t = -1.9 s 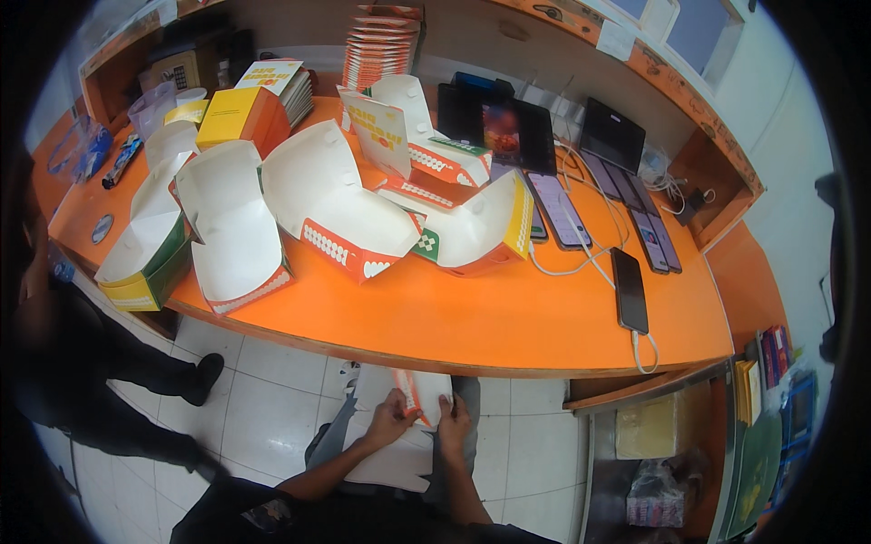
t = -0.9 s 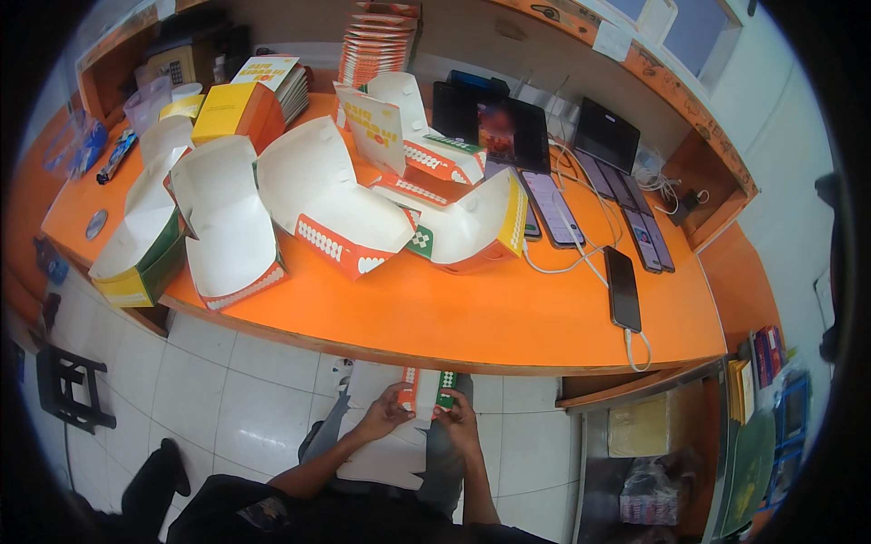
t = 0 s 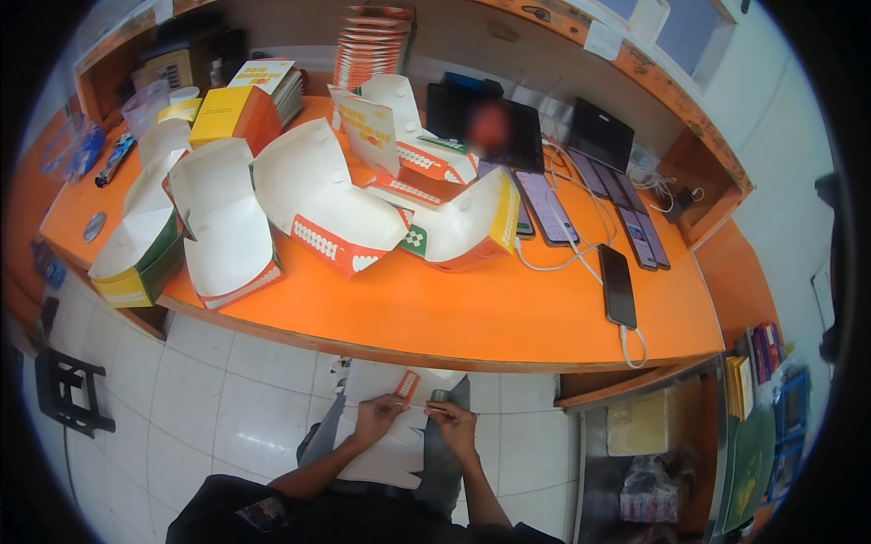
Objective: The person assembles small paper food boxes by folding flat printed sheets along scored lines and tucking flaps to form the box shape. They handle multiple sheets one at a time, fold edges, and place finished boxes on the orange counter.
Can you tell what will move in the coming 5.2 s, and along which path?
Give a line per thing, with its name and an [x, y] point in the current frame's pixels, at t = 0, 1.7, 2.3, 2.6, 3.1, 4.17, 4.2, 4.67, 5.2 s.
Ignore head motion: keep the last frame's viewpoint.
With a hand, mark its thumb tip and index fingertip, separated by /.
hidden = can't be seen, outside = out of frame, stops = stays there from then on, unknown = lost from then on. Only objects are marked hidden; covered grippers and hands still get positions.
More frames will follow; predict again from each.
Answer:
yellow, green and orange paper food box: [425, 390] [385, 419] [376, 438] [374, 440] [361, 438] [294, 116] stops
left hand: [406, 408]/[405, 401] [404, 402]/[398, 394] [408, 401]/[406, 397] [406, 401]/[405, 398] [404, 407]/[403, 403] [401, 405]/[402, 396] [401, 406]/[402, 397] [392, 415]/[376, 384] [379, 410]/[349, 376]

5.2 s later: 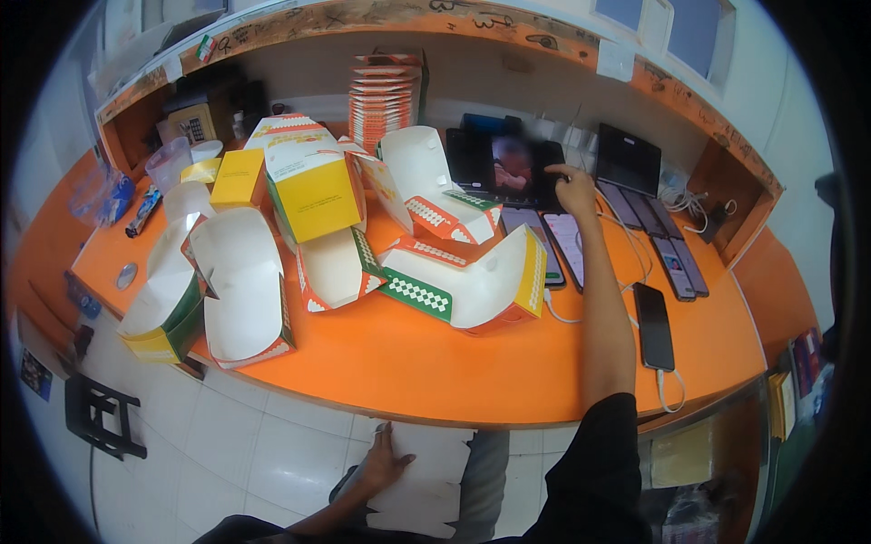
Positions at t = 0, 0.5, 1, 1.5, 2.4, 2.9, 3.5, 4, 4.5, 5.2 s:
flat white die-cut box sheets: [419, 479] [419, 479] [401, 471] [417, 475] [459, 483] [541, 520] [528, 413] [478, 371] stops
white box sheet with printed underside: hidden hidden hidden [385, 535] [391, 459] [391, 475] [368, 478] [401, 482] [397, 505] [401, 522]
left hand: [414, 458]/[384, 424] [411, 453]/[386, 423] [385, 447]/[365, 417] [381, 472]/[355, 432] [377, 521]/[352, 474] [350, 507]/[341, 475] [326, 479]/[315, 449] [343, 488]/[340, 463] [355, 485]/[370, 462] [322, 481]/[321, 466]
right hand: [560, 182]/[547, 169] [628, 106]/[619, 85] [499, 483]/[511, 468] [455, 462]/[487, 436] [516, 469]/[529, 450] [624, 494]/[618, 472] [638, 433]/[654, 423] [593, 437]/[607, 417] [463, 468]/[470, 456] [481, 499]/[478, 487]

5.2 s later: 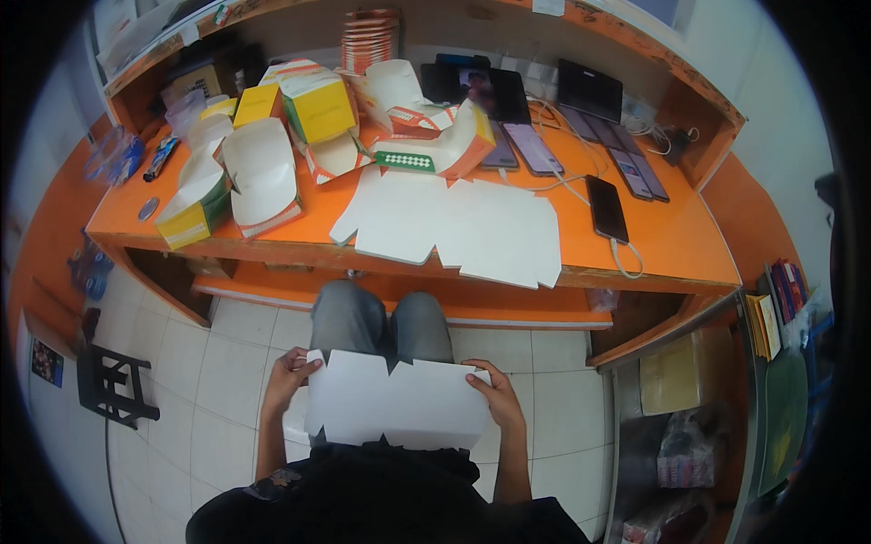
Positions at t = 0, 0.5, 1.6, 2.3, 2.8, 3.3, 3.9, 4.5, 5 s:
left hand: [323, 364]/[322, 354] [339, 356]/[327, 335] [320, 360]/[323, 354] [325, 375]/[327, 359] [359, 367]/[360, 350] [358, 381]/[359, 372] [391, 374]/[384, 368] [379, 380]/[385, 368] [381, 366]/[380, 359]
right hand: [467, 376]/[465, 366] [464, 365]/[461, 350] [449, 364]/[453, 357] [453, 383]/[456, 368] [423, 376]/[421, 359] [421, 383]/[417, 372] [406, 399]/[403, 385] [384, 380]/[381, 363] [446, 355]/[458, 331]

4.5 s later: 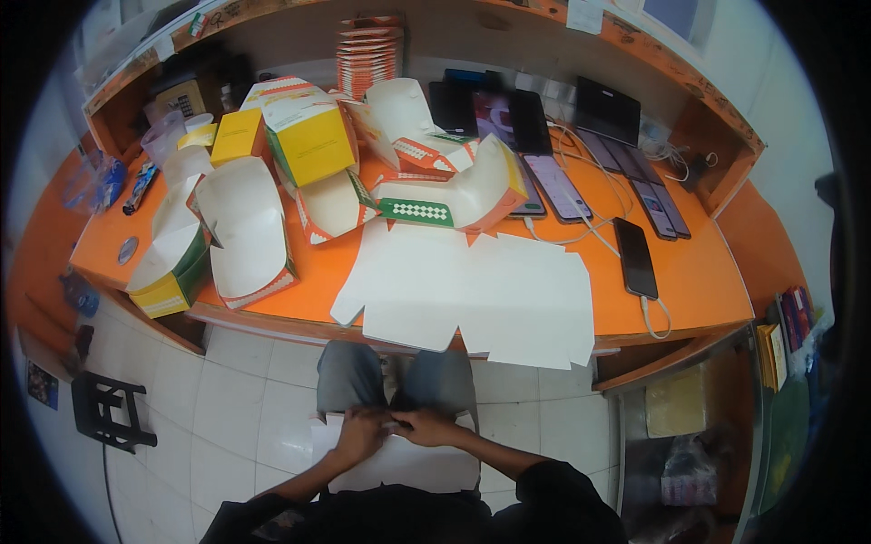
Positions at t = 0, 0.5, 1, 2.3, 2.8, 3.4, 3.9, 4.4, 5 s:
white box sheet with printed underside: [396, 454] [403, 444] [414, 410] [422, 434] [430, 429] [427, 429] [432, 432] [428, 438] [432, 440]
left hand: [388, 433]/[393, 421] [389, 421]/[387, 413] [404, 369]/[400, 360] [355, 414]/[364, 396] [354, 430]/[357, 423] [363, 414]/[365, 421] [377, 438]/[378, 434] [374, 457]/[372, 445] [373, 449]/[372, 438]
right hand: [393, 435]/[389, 415] [459, 409]/[470, 382] [484, 360]/[490, 351] [394, 411]/[388, 396] [403, 409]/[395, 404] [402, 427]/[397, 423] [394, 438]/[390, 430] [395, 458]/[381, 438] [430, 414]/[419, 401]

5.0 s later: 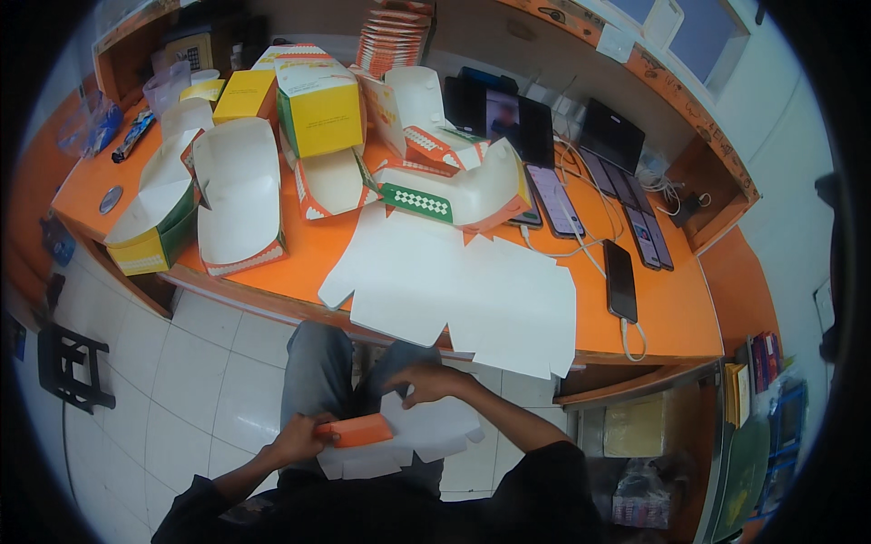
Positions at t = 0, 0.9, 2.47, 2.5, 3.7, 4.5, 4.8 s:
white box sheet with printed underside: [397, 434] [398, 439] [407, 472] [407, 471] [400, 464] [370, 449] [368, 448]
left hand: [337, 438]/[337, 426] [402, 417]/[395, 418] [434, 471]/[421, 454] [433, 471]/[420, 454] [437, 450]/[433, 441] [392, 419]/[379, 423] [393, 422]/[383, 416]
right hand: [398, 408]/[388, 393] [417, 410]/[398, 399] [462, 469]/[451, 464] [460, 471]/[452, 465] [435, 459]/[431, 448] [431, 448]/[432, 430] [429, 443]/[444, 420]

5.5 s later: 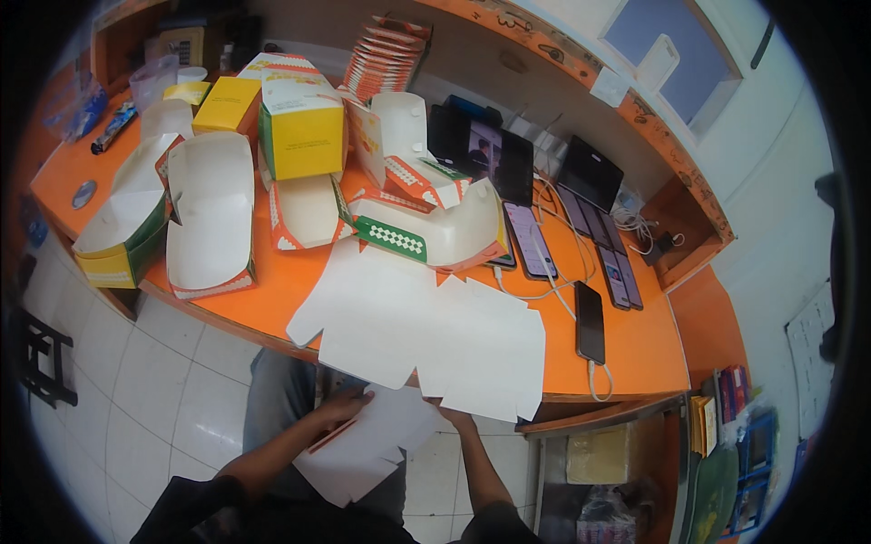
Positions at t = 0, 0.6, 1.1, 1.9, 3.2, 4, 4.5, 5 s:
white box sheet with printed underside: [367, 443] [368, 446] [358, 452] [362, 447] [361, 448] [349, 465] [374, 448] [364, 459]
left hand: [370, 393]/[366, 398] [352, 408]/[350, 409] [366, 385]/[368, 376] [358, 382]/[361, 370] [361, 406]/[358, 393] [342, 425]/[353, 417] [370, 419]/[369, 407] [365, 417]/[362, 405]
right hand: [424, 396]/[428, 386] [397, 401]/[409, 380] [389, 393]/[391, 386] [413, 401]/[407, 387] [408, 415]/[414, 403] [380, 453]/[379, 443] [413, 435]/[419, 421] [401, 431]/[400, 415]

